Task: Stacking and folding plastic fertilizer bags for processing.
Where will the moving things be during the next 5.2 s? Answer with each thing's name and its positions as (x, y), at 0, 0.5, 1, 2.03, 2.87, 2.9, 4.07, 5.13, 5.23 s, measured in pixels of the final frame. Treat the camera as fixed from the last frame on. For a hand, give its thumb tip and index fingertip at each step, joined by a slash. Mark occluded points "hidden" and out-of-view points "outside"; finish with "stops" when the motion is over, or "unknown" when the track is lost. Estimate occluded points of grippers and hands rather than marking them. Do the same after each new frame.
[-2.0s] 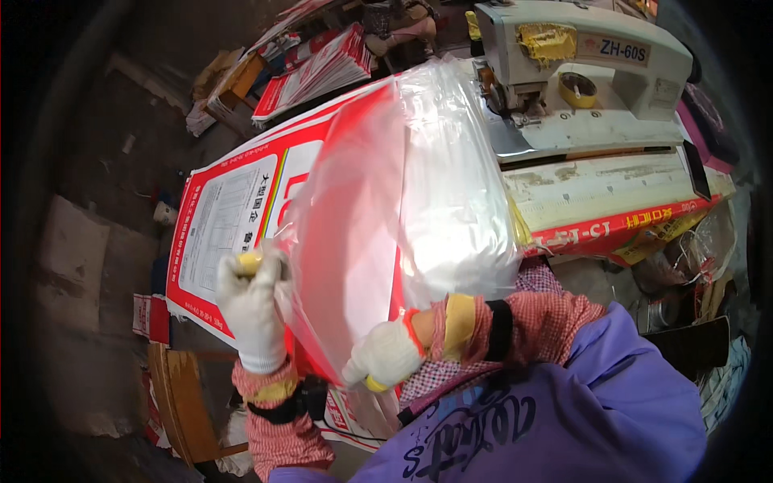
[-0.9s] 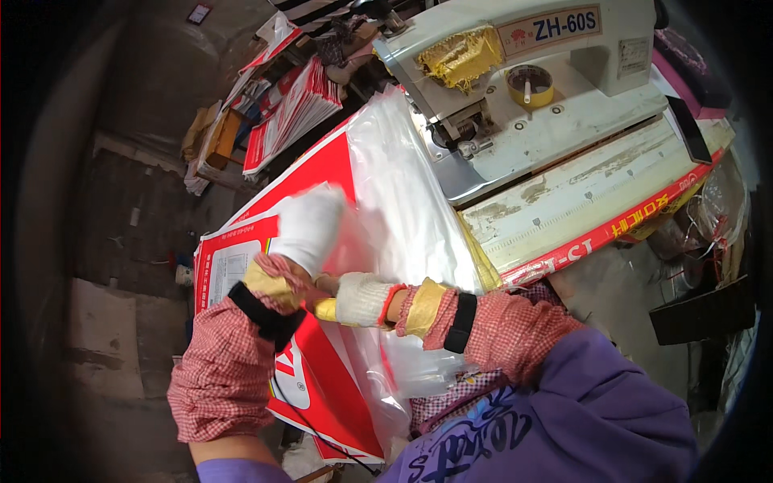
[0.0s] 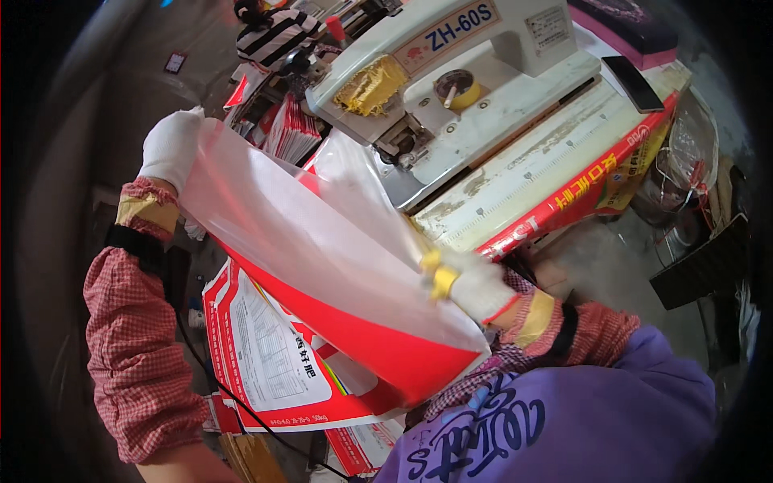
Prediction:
red and white LUXI fertilizer bag with clear liner: (320, 290) (339, 299) (363, 308) (388, 278) (341, 214) (339, 208) (337, 237) (320, 224) (322, 206)
left hand: (201, 118)/(194, 123) (236, 118)/(231, 117) (306, 125)/(303, 125) (353, 143)/(354, 139) (425, 336)/(447, 310) (426, 311)/(440, 297) (450, 363)/(450, 356) (289, 245)/(280, 232) (309, 294)/(306, 287)
right hand: (431, 286)/(425, 278) (406, 287)/(401, 268) (390, 301)/(384, 301) (487, 286)/(483, 271) (410, 187)/(408, 184) (410, 186)/(408, 182) (432, 253)/(437, 242) (395, 225)/(398, 220) (401, 214)/(405, 211)

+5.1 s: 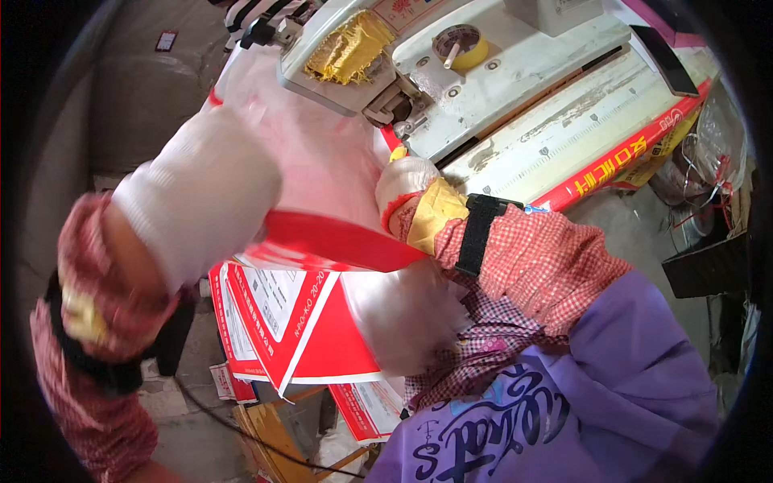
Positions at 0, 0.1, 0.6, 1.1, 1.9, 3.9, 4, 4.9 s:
red and white LUXI fertilizer bag with clear liner: (308, 205) (308, 187) (302, 207) (299, 208) (259, 152) (386, 407) (390, 389) (366, 400)
left hand: (266, 243)/(254, 229) (290, 298)/(285, 291) (444, 338)/(440, 328) (353, 330)/(352, 330) (334, 196)/(335, 197) (453, 459)/(448, 454) (451, 442)/(457, 435) (396, 422)/(391, 421)
right hand: (395, 197)/(400, 191) (402, 185)/(407, 182) (399, 197)/(400, 182) (420, 216)/(421, 197) (369, 190)/(362, 142) (389, 319)/(383, 316) (405, 300)/(400, 296) (392, 406)/(398, 400)

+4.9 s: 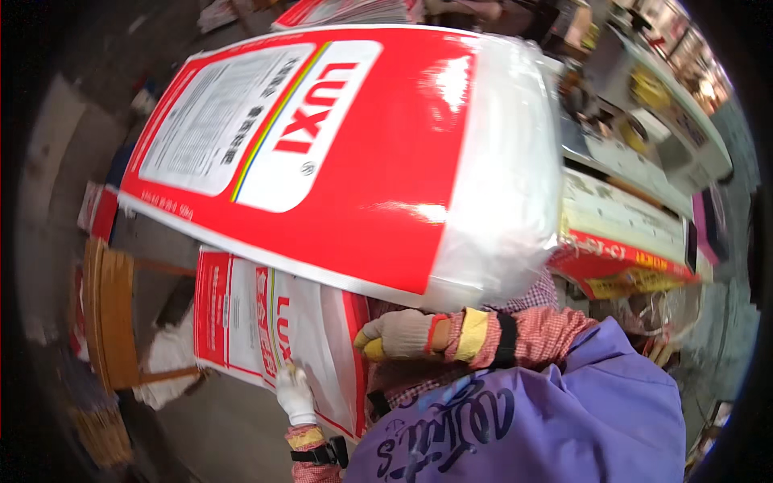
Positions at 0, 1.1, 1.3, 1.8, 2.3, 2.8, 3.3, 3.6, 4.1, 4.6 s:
red and white LUXI fertilizer bag with clear liner: (290, 328) (266, 354) stops
red and white LUXI fertilizer bag with clear liner: (338, 151) (340, 127) (336, 124) (324, 142) (329, 186) (309, 210) (314, 135) (404, 135) (381, 143) (440, 171)
left hand: (301, 372)/(291, 367) (397, 139)/(397, 150) (373, 127)/(365, 126) (350, 358)/(364, 353) (510, 60)/(527, 48) (481, 45)/(485, 38) outside outside (585, 14)/(575, 24) outside
right hand: (368, 355)/(363, 349) (459, 222)/(460, 219) (437, 215)/(438, 201) (463, 77)/(459, 82) (431, 104)/(432, 81) (389, 132)/(374, 129) (355, 300)/(314, 289) (517, 262)/(496, 244) (540, 80)/(531, 72) (619, 199)/(639, 195)

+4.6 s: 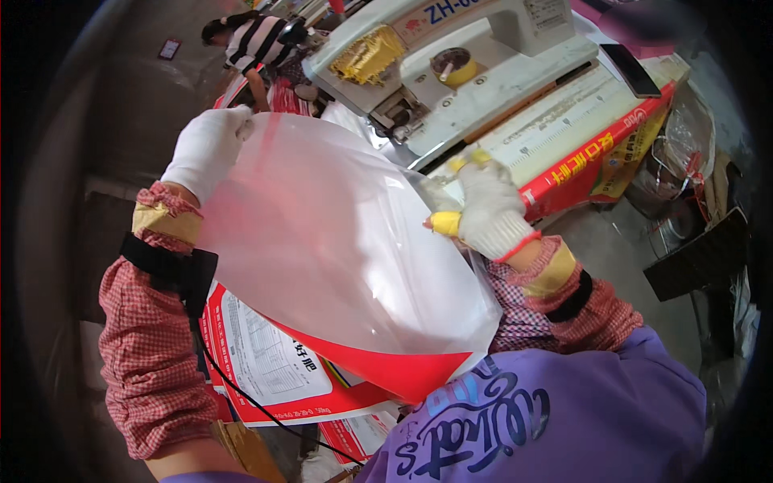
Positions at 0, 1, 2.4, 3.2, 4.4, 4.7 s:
red and white LUXI fertilizer bag with clear liner: (338, 278) (291, 348) (383, 264) (340, 179) (332, 225) (320, 177)
left hand: (249, 124)/(243, 123) (203, 99)/(198, 99) (351, 121)/(341, 113) (429, 272)/(443, 249) (462, 333)/(458, 325) (349, 357)/(363, 344)
right hand: (448, 179)/(468, 146) (285, 286)/(286, 270) (469, 236)/(464, 220) (395, 163)/(393, 160) (416, 195)/(419, 182) (417, 177)/(420, 172)

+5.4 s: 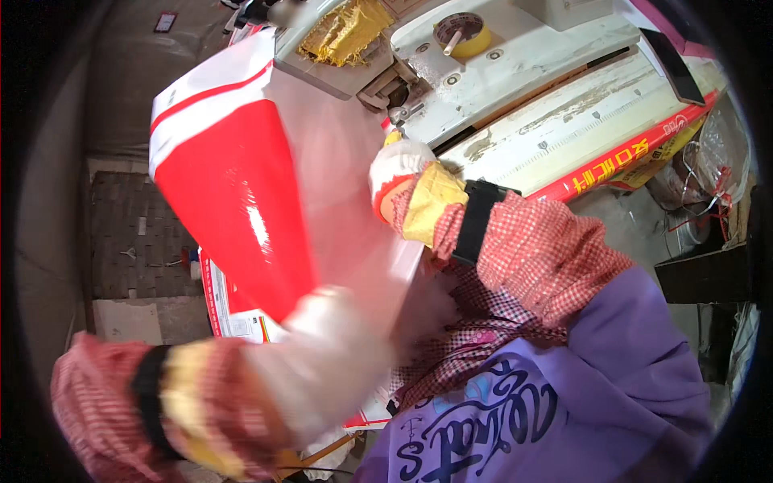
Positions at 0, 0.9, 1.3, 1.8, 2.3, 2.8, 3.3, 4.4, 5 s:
red and white LUXI fertilizer bag with clear liner: (266, 199) (266, 191) (269, 173) (259, 216) (207, 155) (183, 217) (210, 341) (333, 423) (354, 399)
left hand: (323, 295)/(317, 296) (395, 331)/(391, 318) (411, 288)/(417, 270) (431, 328)/(433, 321) (375, 146)/(369, 143) (156, 280)/(158, 267) (253, 358)/(269, 329) (414, 459)/(420, 451) (445, 435)/(449, 437)
right hand: (389, 182)/(394, 172) (386, 231)/(381, 218) (383, 200)/(387, 191) (415, 209)/(404, 189) (382, 161)/(372, 149) (326, 140)/(331, 139) (305, 383)/(320, 391) (349, 340)/(338, 332) (357, 339)/(352, 326)

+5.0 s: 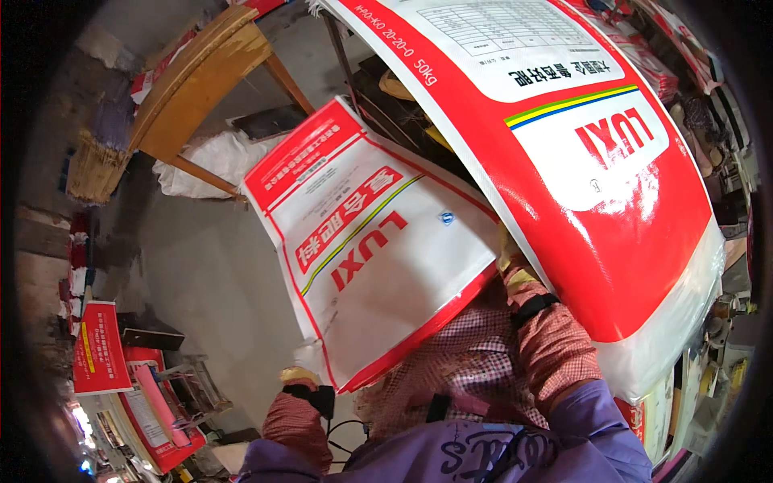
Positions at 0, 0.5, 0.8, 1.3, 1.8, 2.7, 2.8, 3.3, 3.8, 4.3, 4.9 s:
red and white LUXI fertilizer bag with clear liner: (368, 242) (384, 244) (395, 259) (577, 447) stops
red and white LUXI fertilizer bag with clear liner: (598, 157) (598, 157) (598, 157) (612, 202) (631, 189) (624, 189) (631, 206) (575, 217) (595, 171) (643, 247) (628, 262)
left hand: (326, 343)/(322, 344) (325, 338)/(321, 338) (361, 284)/(343, 266) (628, 326)/(632, 311) (665, 297)/(654, 291) (502, 400)/(509, 402) (558, 407)/(558, 409) (691, 269)/(690, 270) unknown
right hand: (463, 223)/(475, 207) (447, 273)/(466, 262) (467, 401)/(454, 382) (607, 393)/(596, 391) (642, 331)/(635, 318) (702, 258)/(696, 245) (710, 264)/(711, 249) (667, 273)/(672, 245) (577, 244)/(577, 209) (643, 394)/(649, 375) (653, 406)/(656, 389)

